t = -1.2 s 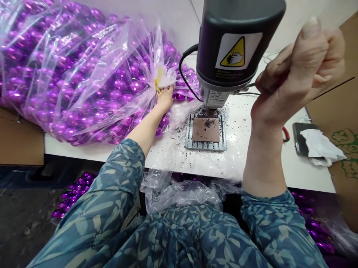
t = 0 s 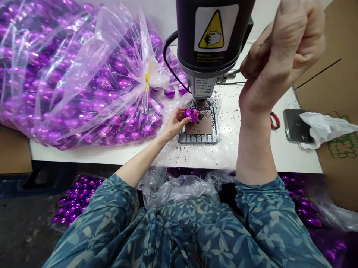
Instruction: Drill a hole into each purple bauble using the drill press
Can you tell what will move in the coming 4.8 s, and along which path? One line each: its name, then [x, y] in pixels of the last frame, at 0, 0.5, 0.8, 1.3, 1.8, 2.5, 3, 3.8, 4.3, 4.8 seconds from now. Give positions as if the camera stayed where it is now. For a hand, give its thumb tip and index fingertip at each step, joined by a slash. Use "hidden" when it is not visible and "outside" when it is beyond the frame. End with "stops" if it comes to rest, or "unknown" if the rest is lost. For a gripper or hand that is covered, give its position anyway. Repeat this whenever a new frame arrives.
drill press feed lever: [242, 70] [241, 71] [241, 71] [236, 79] [235, 82] [239, 73] [237, 71] [240, 68] stops
shiny purple bauble: [191, 115] [200, 118] [199, 119] [200, 118] [199, 119] [189, 139] hidden hidden hidden hidden
left hand: [192, 117]/[188, 110] [201, 126]/[197, 113] [202, 126]/[197, 113] [202, 127]/[198, 114] [203, 127]/[197, 113] [195, 147]/[190, 135] [181, 158]/[183, 159] [174, 97]/[174, 90] [177, 92]/[177, 83] [176, 89]/[177, 83]
right hand: outside/[265, 44] outside/[252, 40] [289, 9]/[253, 56] [276, 59]/[248, 97] [253, 86]/[248, 108] [287, 8]/[259, 24] [297, 3]/[264, 46] unknown

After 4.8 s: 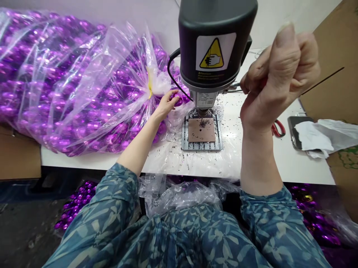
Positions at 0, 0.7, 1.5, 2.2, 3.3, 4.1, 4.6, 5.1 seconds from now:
drill press feed lever: [241, 84] [241, 86] [241, 87] [239, 89] [235, 95] [238, 89] [240, 84] [239, 86]
shiny purple bauble: [176, 99] [185, 119] [199, 122] [201, 126] [201, 126] [194, 156] hidden hidden
shiny purple bauble: [169, 105] [169, 105] [169, 105] [169, 105] [169, 105] [169, 105] [169, 105] [175, 101]
left hand: [179, 98]/[180, 92] [181, 112]/[184, 112] [199, 128]/[195, 118] [204, 134]/[200, 121] [204, 135]/[199, 121] [198, 166]/[197, 153] [171, 128]/[179, 128] [179, 106]/[178, 97]
right hand: [295, 29]/[261, 72] [292, 37]/[260, 72] [285, 36]/[257, 67] [283, 47]/[252, 70] [255, 100]/[248, 118] unknown

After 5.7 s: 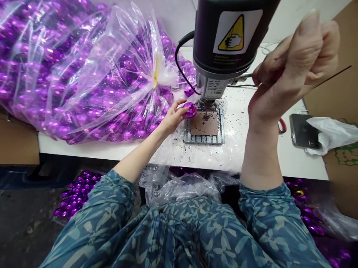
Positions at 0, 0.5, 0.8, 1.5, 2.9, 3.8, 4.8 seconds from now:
drill press feed lever: [253, 75] [255, 77] [254, 77] [249, 83] [253, 75] [255, 73] [254, 75]
shiny purple bauble: [189, 110] [202, 116] [205, 119] [206, 120] [182, 177] hidden hidden
shiny purple bauble: [189, 89] [189, 89] [189, 89] [189, 89] [189, 89] [184, 88] [184, 118]
left hand: [189, 106]/[186, 104] [202, 118]/[196, 113] [205, 126]/[202, 114] [208, 127]/[203, 115] [190, 187]/[183, 175] [185, 82]/[184, 81] [178, 113]/[191, 113]
right hand: [312, 20]/[283, 61] [311, 27]/[275, 59] [308, 36]/[271, 52] [284, 66]/[260, 99] [310, 19]/[279, 49] [316, 13]/[279, 58] [315, 17]/[282, 56]

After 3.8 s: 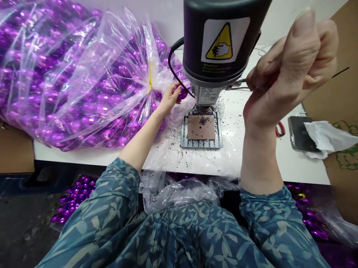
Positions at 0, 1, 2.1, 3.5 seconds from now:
drill press feed lever: [247, 80] [246, 83] [247, 84] [242, 89]
shiny purple bauble: [180, 92] [180, 124] [198, 122] [202, 125]
left hand: [181, 86]/[180, 85] [175, 117]/[187, 117] [202, 126]/[194, 115] [205, 133]/[200, 117]
right hand: [307, 20]/[272, 64] [306, 24]/[275, 63] [306, 29]/[269, 65] [284, 64]/[253, 95]

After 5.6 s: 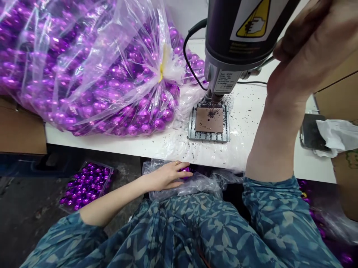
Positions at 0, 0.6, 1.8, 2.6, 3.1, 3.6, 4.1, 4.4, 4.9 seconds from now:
drill press feed lever: [273, 58] [272, 59] [271, 61] [272, 61] [273, 64] [267, 74] [262, 80] [259, 84] [272, 69]
shiny purple bauble: hidden [179, 84] [197, 117] [208, 115] [211, 116] [211, 116] [211, 117] [211, 117] [199, 153]
left hand: [184, 184]/[193, 178] [184, 97]/[187, 94] [199, 120]/[193, 110] [210, 118]/[206, 109] [213, 123]/[209, 111] [213, 123]/[209, 111] [213, 122]/[210, 111] [213, 122]/[209, 111] [209, 158]/[200, 152]
right hand: outside outside/[329, 4] outside/[322, 5] outside/[325, 22] outside/[314, 19] [321, 50]/[278, 87] [286, 84]/[274, 104] [274, 96]/[263, 113] outside/[306, 56]

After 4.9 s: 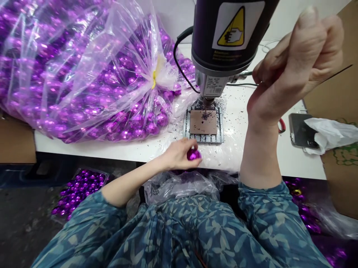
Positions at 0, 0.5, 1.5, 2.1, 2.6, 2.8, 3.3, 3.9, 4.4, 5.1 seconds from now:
drill press feed lever: [253, 73] [253, 72] [253, 73] [253, 74] [248, 80] [247, 81] [247, 83] [254, 70] stops
shiny purple bauble: hidden [176, 88] [198, 115] [204, 118] [204, 119] [204, 118] [205, 118] [178, 175] hidden hidden
shiny purple bauble: hidden hidden [170, 97] [170, 97] [170, 97] [170, 97] [170, 97] [170, 97] [168, 92] [192, 116]
left hand: [203, 160]/[194, 154] [179, 96]/[181, 95] [199, 116]/[194, 109] [205, 126]/[203, 112] [205, 126]/[202, 113] [206, 127]/[202, 113] [206, 126]/[202, 113] [189, 162]/[184, 157] [178, 98]/[178, 96] [191, 112]/[188, 109]
right hand: [311, 12]/[284, 61] [321, 8]/[284, 63] [313, 17]/[279, 59] [311, 25]/[271, 53] [289, 63]/[263, 98] [274, 80]/[258, 104] [273, 80]/[256, 109] outside/[286, 53] outside/[293, 44] [318, 5]/[287, 43]

